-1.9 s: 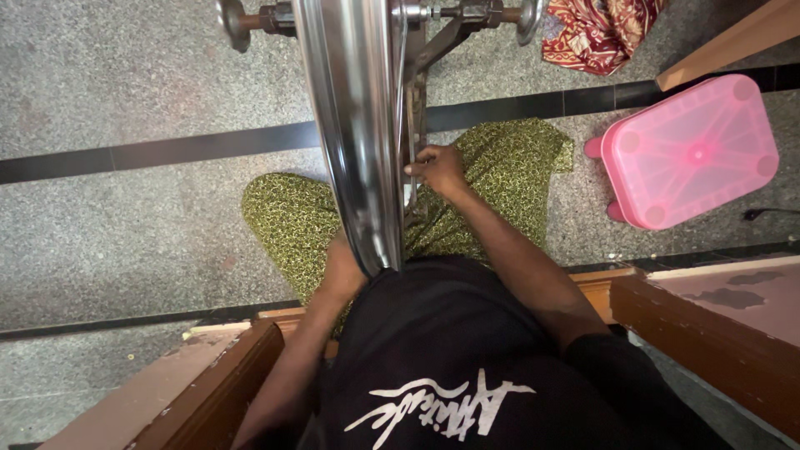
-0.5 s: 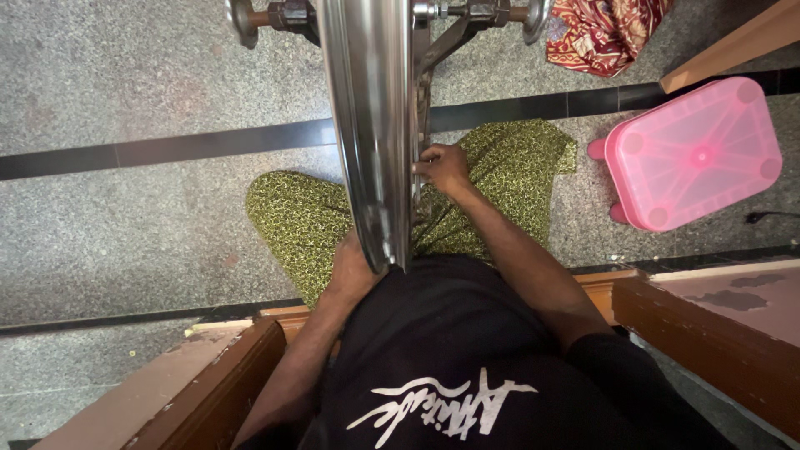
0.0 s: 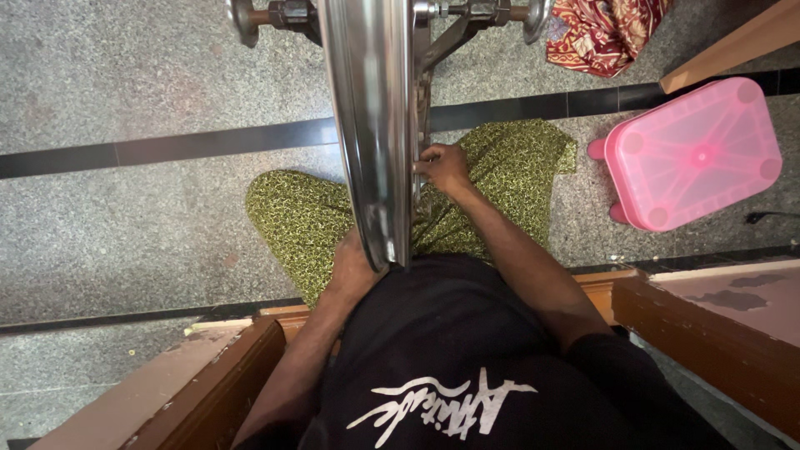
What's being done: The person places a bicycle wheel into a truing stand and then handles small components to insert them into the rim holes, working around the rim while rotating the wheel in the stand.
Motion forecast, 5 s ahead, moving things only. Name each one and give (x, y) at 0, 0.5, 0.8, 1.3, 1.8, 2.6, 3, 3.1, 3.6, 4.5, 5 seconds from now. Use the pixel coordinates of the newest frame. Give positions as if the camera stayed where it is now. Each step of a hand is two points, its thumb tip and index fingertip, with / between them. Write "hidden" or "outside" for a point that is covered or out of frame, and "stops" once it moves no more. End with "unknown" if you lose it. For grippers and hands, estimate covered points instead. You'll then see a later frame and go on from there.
chrome bicycle wheel: (372, 112) (369, 110) (378, 113) (372, 114) (376, 113) (299, 120) (288, 86) (289, 76) (295, 66) (293, 61) (288, 72)
left hand: (385, 247)/(382, 232) (392, 247)/(392, 241) (371, 273)/(352, 245) (390, 262)/(378, 260) (386, 234)/(385, 227) (297, 211)/(276, 144) (260, 137)/(229, 26) (258, 136)/(229, 27) (258, 113)/(223, 13) (299, 213)/(282, 143) (276, 185)/(247, 100)
right hand: (414, 166)/(418, 162) (411, 166)/(417, 162) (415, 165)/(419, 161) (413, 163)/(416, 158) (419, 154)/(417, 150) (328, 152)/(319, 136) (321, 111)/(270, 69) (307, 124)/(285, 62) (316, 91)/(328, 89) (264, 33)/(243, 25) (316, 112)/(308, 70)

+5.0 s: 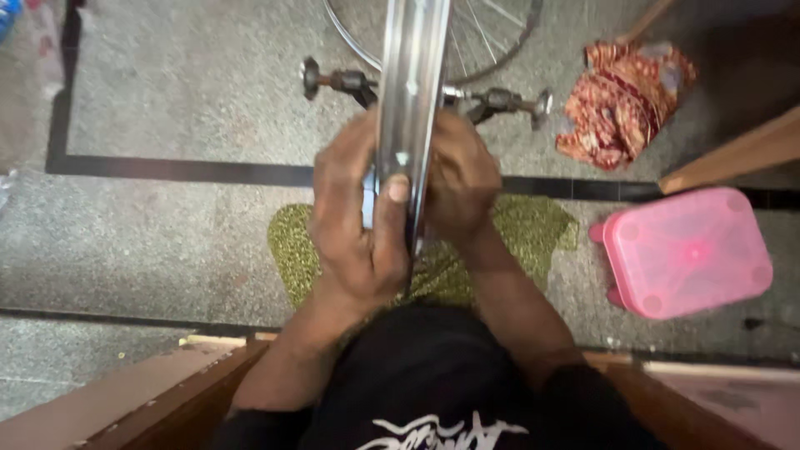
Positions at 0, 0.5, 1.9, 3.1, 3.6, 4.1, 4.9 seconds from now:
chrome bicycle wheel: (409, 125) (414, 132) (406, 140) (419, 135) (415, 139) (436, 145) (392, 175)
ring-shaped metal spoke wrench: hidden hidden hidden hidden hidden (499, 159) (504, 211)
left hand: (391, 188)/(388, 134) (392, 182)/(372, 121) (387, 172)/(375, 121) (395, 180)/(388, 125) (394, 199)/(387, 149) (463, 48)/(449, 19) (414, 216)/(415, 220)
right hand: (413, 155)/(413, 128) (414, 187)/(389, 149) (418, 161)/(397, 155) (410, 198)/(391, 155) (404, 194)/(433, 191) (505, 178)/(506, 177) (513, 209)/(511, 212)

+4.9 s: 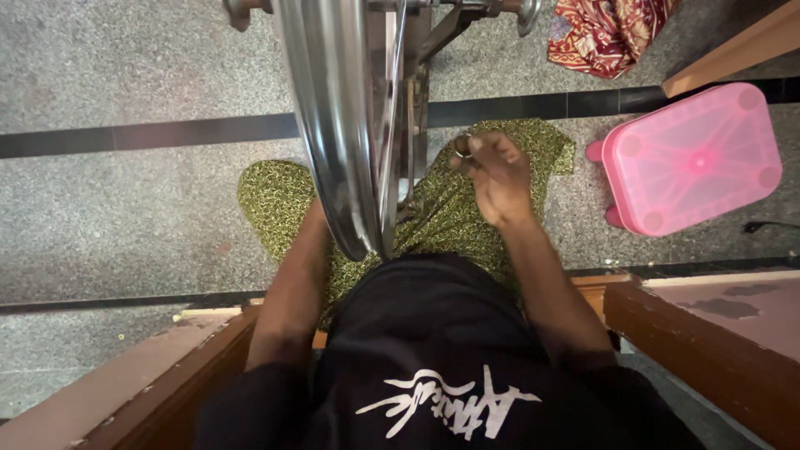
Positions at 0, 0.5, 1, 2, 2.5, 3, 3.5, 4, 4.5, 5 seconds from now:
chrome bicycle wheel: (335, 110) (329, 115) (326, 113) (329, 110) (333, 112) (328, 113) (330, 114) (335, 105) (323, 108) (294, 120)
ring-shaped metal spoke wrench: (464, 145) (467, 163) (462, 165) (454, 175) (415, 213) (394, 221) (393, 242) (498, 165) (379, 191) hidden
left hand: (368, 157)/(371, 161) (370, 152)/(371, 155) (371, 153)/(371, 156) (371, 152)/(371, 153) (373, 151)/(372, 151) (373, 152)/(372, 150) (374, 150)/(373, 149) (368, 173)/(370, 169) (325, 245)/(340, 220) (248, 197)/(216, 83)
right hand: (474, 142)/(472, 146) (475, 156)/(471, 162) (471, 159)/(467, 163) (460, 171)/(454, 162) (408, 239)/(412, 226) (388, 244)/(393, 229) (378, 267)/(385, 255) (499, 167)/(496, 152) (369, 200)/(371, 196) (348, 127)/(309, 114)

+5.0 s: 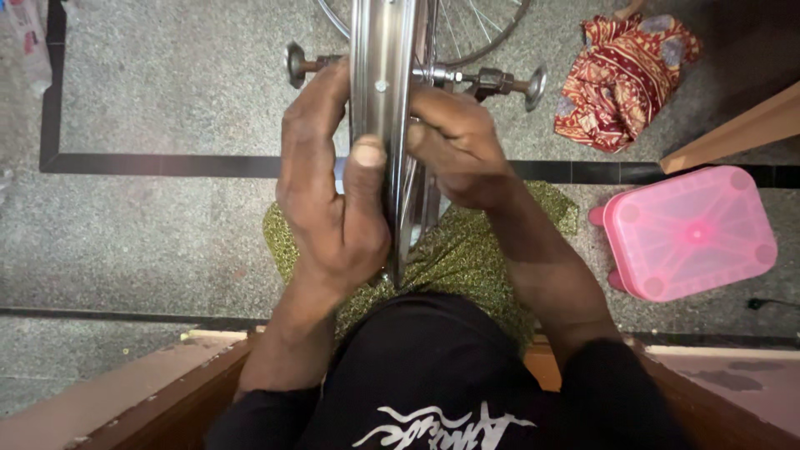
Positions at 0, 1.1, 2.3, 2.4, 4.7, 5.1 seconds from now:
chrome bicycle wheel: (381, 122) (403, 114) (396, 104) (387, 105) hidden hidden
ring-shaped metal spoke wrench: hidden hidden (431, 104) (434, 112) hidden (511, 147)
left hand: (357, 155)/(348, 85) (374, 121)/(363, 55) (375, 109)/(378, 68) (377, 88)/(380, 42) unknown
right hand: (411, 138)/(383, 130) (415, 138)/(424, 121) (422, 124)/(432, 112) (420, 129)/(431, 120) (394, 137)/(419, 134) (525, 149)/(521, 145)

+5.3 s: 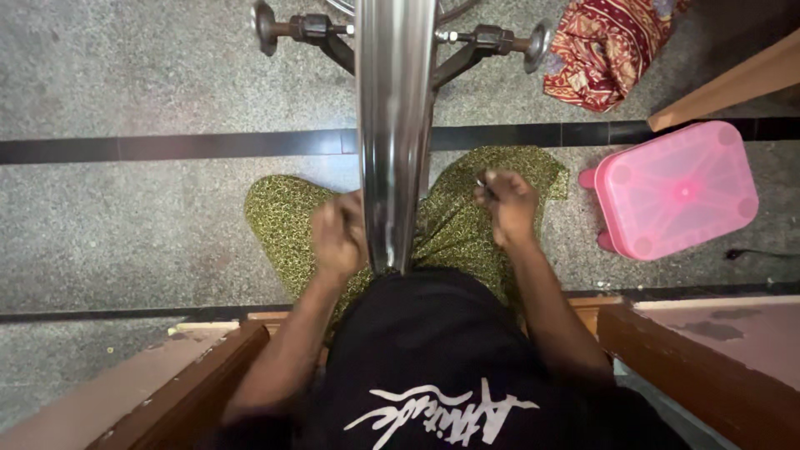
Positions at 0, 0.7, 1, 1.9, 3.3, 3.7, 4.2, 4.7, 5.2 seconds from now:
left hand: (339, 203)/(367, 211) (358, 222)/(366, 220) (372, 241)/(373, 230) (385, 252)/(384, 231) (382, 247)/(382, 233) (382, 251)/(381, 233) (385, 238)/(389, 237) (387, 249)/(369, 230) (389, 247)/(376, 254)
right hand: (490, 172)/(487, 170) (424, 193)/(425, 192) (420, 182)/(423, 184) stops

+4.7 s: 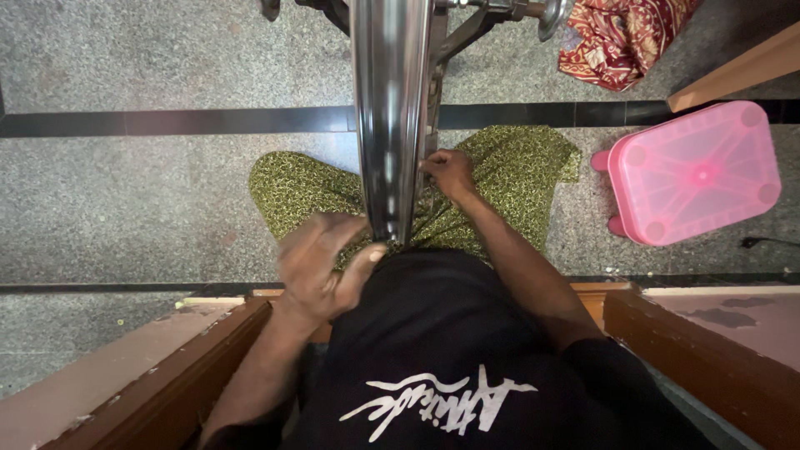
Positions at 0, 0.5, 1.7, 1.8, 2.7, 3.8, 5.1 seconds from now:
chrome bicycle wheel: (391, 108) (390, 111) (330, 113) (324, 113) (327, 61) (334, 42) (328, 53)
left hand: (384, 245)/(366, 225) (387, 241)/(373, 248) (337, 233)/(328, 186) (317, 213)/(312, 144) (294, 143)/(275, 34) (316, 183)/(300, 105) (298, 148)/(257, 37)
right hand: (421, 165)/(424, 168) (420, 167)/(423, 170) (356, 184)/(365, 174) (347, 165)/(349, 151) (321, 101)/(364, 109) (349, 6)/outside (320, 108)/(359, 117)

